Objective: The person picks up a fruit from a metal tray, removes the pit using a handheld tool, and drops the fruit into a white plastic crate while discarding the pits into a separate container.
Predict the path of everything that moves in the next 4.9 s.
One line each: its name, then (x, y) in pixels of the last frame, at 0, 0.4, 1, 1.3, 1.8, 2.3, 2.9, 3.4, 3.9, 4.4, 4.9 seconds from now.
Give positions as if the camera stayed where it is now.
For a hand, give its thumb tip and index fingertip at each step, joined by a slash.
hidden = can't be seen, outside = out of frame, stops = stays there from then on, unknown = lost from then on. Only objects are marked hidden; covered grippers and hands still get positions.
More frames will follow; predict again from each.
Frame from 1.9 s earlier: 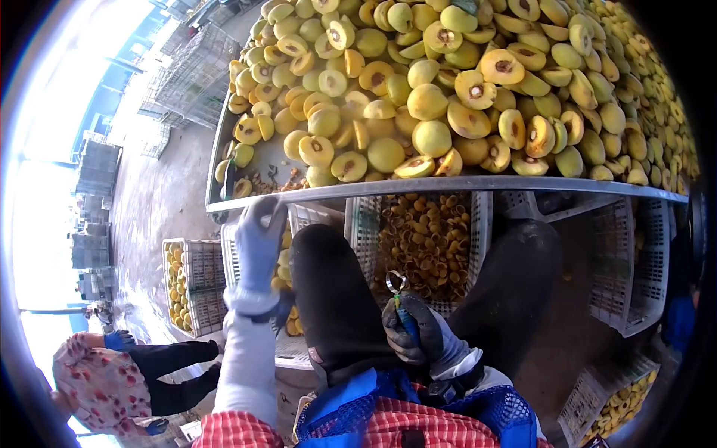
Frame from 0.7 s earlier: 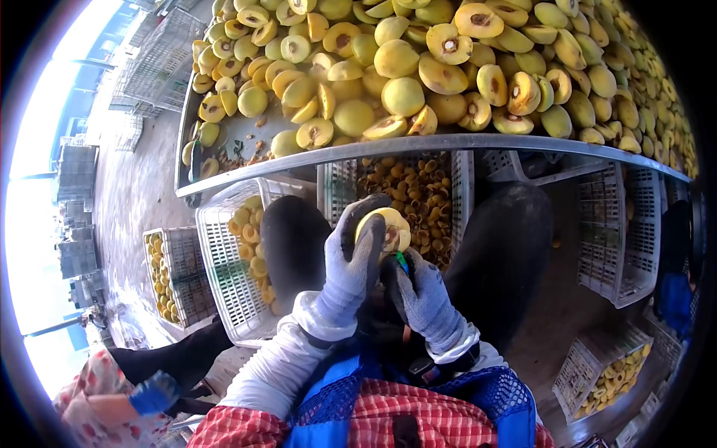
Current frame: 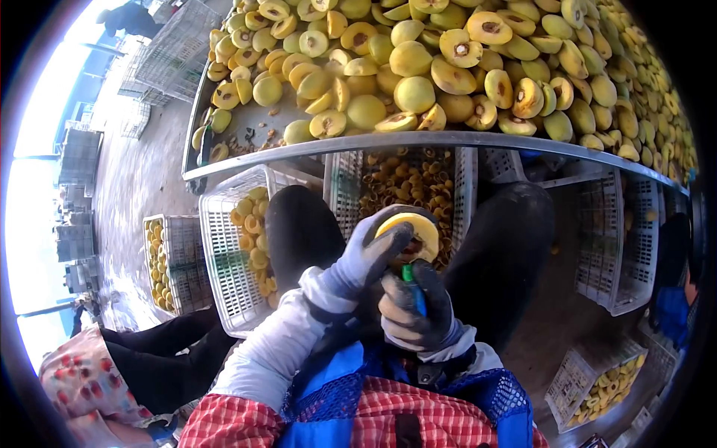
pitting tool with green and blue handle: (409, 276) (430, 250) (417, 234) (411, 226) (400, 213) (415, 197) (381, 253) (396, 269) (384, 248) (404, 233) (405, 234)
yellow peach half: (409, 237) (309, 234) hidden hidden hidden hidden hidden hidden hidden hidden hidden
yellow-green peach half: (328, 124) (328, 124) (325, 121) (323, 120) (320, 116) (379, 210) (370, 229) (394, 238) hidden hidden hidden
yellow-green peach half: (299, 133) (299, 133) (299, 133) (299, 133) (299, 133) (299, 133) (299, 133) (299, 133) (299, 133) (291, 119) (369, 206)
left hand: (410, 228)/(421, 219) (303, 228)/(301, 215) (350, 112)/(308, 94) (338, 124)/(309, 101) (343, 130)/(309, 82) (373, 207)/(370, 180) (356, 218)/(359, 206) (376, 216)/(395, 222) (254, 160)/(243, 153) (302, 131)/(282, 115) (355, 205)/(362, 180)
right hand: (420, 262)/(407, 296) (436, 257)/(420, 272) (361, 256)/(356, 273) (372, 251)/(366, 268) (398, 216)/(385, 225) (395, 214)/(392, 196) (370, 265)/(378, 249) (403, 252)/(388, 285) (392, 239)/(378, 269) (389, 246)/(383, 252) (398, 244)/(394, 230)

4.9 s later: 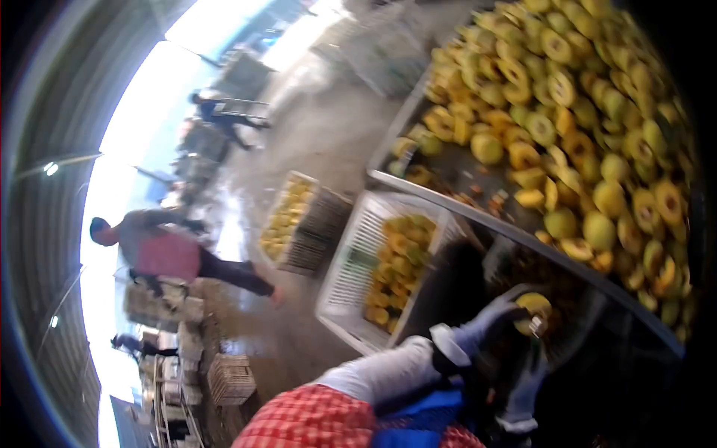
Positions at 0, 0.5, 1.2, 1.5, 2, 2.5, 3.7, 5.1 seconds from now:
pitting tool with green and blue handle: (536, 342) (526, 354) (530, 362) (526, 372) (519, 346) (563, 326) (535, 361) (524, 361)
yellow-green peach half: (533, 311) (531, 330) (542, 341) (541, 348) hidden hidden hidden hidden
yellow peach half: (523, 157) (523, 157) (523, 157) (523, 157) (523, 157) (555, 290) (535, 336) (431, 241)
left hand: (528, 307)/(538, 287) (532, 319)/(539, 308) (547, 334)/(554, 322) (544, 330)/(552, 335) (512, 212)/(505, 185) (541, 297)/(572, 274) (539, 329)/(544, 313) (447, 248)/(439, 231)
right hand: (527, 347)/(530, 333) (520, 357)/(525, 346) (514, 371)/(516, 357) (538, 366)/(515, 383) (531, 345)/(506, 359) (562, 331)/(550, 330) (524, 365)/(535, 353) (536, 356)/(511, 374)

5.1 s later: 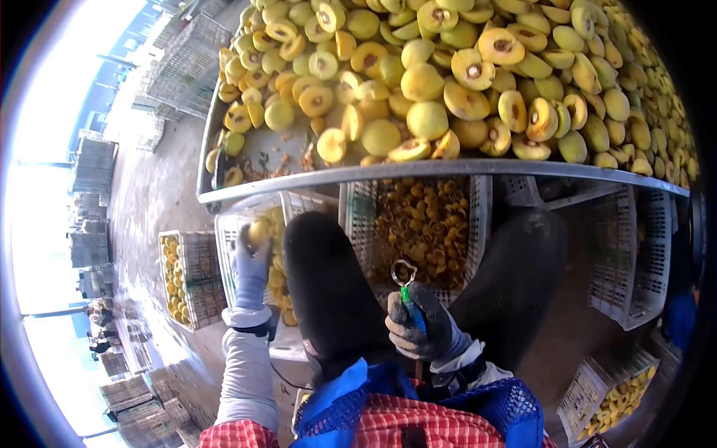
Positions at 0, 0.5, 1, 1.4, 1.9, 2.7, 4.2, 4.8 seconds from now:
pitting tool with green and blue handle: (406, 296) (416, 263) (407, 263) (419, 247) (405, 281) (404, 268) (445, 283) (423, 285)
yellow peach half: (352, 121) (352, 121) (350, 116) (390, 200) (405, 253) hidden hidden hidden
large yellow-green peach half: (381, 137) (381, 137) (381, 137) (381, 137) (381, 137) (386, 139) (424, 254) (408, 260)
left hand: (267, 231)/(257, 220) (338, 158)/(325, 139) (350, 126)/(345, 92) (382, 171)/(380, 161) (383, 235)/(386, 229) (387, 153)/(385, 114) (430, 285)/(425, 222) (416, 268)/(414, 229)
right hand: (417, 283)/(399, 316) (418, 263)/(401, 283) (409, 262)/(396, 280) (411, 253)/(408, 242) (396, 296)/(390, 287) (399, 279)/(386, 259) (435, 290)/(423, 274) (419, 298)/(406, 290)

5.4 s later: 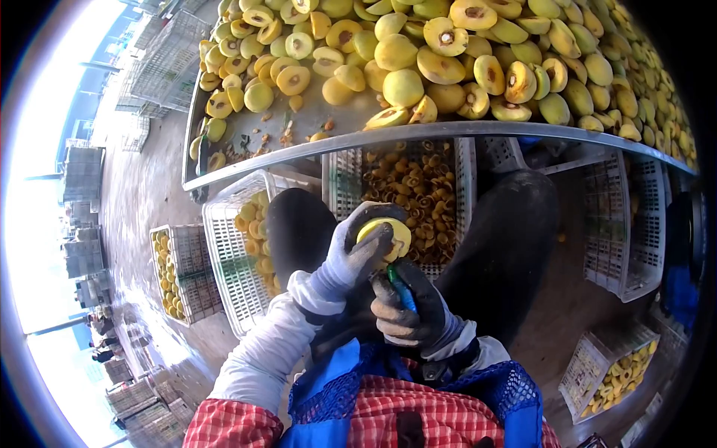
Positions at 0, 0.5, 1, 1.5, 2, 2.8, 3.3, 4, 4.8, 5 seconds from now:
pitting tool with green and blue handle: (393, 277) (384, 274) (374, 270) (402, 224) (406, 224) (412, 252) (410, 251) (399, 265) (389, 284) (383, 263)
large yellow-green peach half: (385, 237) (391, 241) (245, 216) hidden hidden hidden hidden hidden hidden hidden
orange-yellow peach half: (337, 91) (337, 91) (337, 91) (339, 84) (397, 190) (389, 231) (393, 227) (405, 231) (375, 240) (270, 239)
left hand: (390, 233)/(397, 214) (365, 220)/(388, 220) (246, 210)/(228, 201) (351, 96)/(336, 82) (380, 178)/(389, 167) (388, 232)/(403, 197) (385, 212)/(406, 203) (409, 222)/(421, 210) (353, 227)/(385, 222) (272, 230)/(281, 219)
right hand: (401, 267)/(390, 296) (396, 258)/(387, 293) (381, 258)/(367, 291) (400, 226)/(391, 245) (395, 232)/(396, 213) (402, 262)/(399, 249) (398, 261)/(392, 256) (405, 270)/(389, 280) (403, 257)/(392, 305) (395, 251)/(380, 285)

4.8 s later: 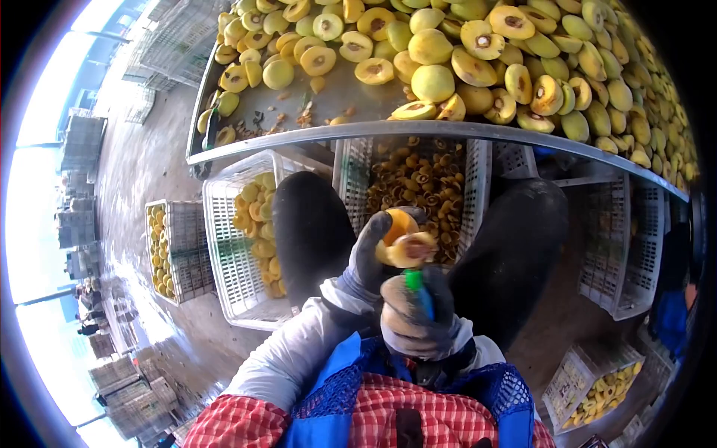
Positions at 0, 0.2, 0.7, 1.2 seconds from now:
pitting tool with green and blue handle: (413, 280) (403, 257) (401, 222) (411, 212)
orange-yellow peach half: (397, 233) (283, 220) hidden hidden
left hand: (378, 217)/(407, 215) (286, 213)/(295, 202) outside (340, 8)/outside
right hand: (430, 253)/(416, 302) (416, 246)/(399, 280) (408, 213)/(391, 239) (413, 209)/(399, 230)

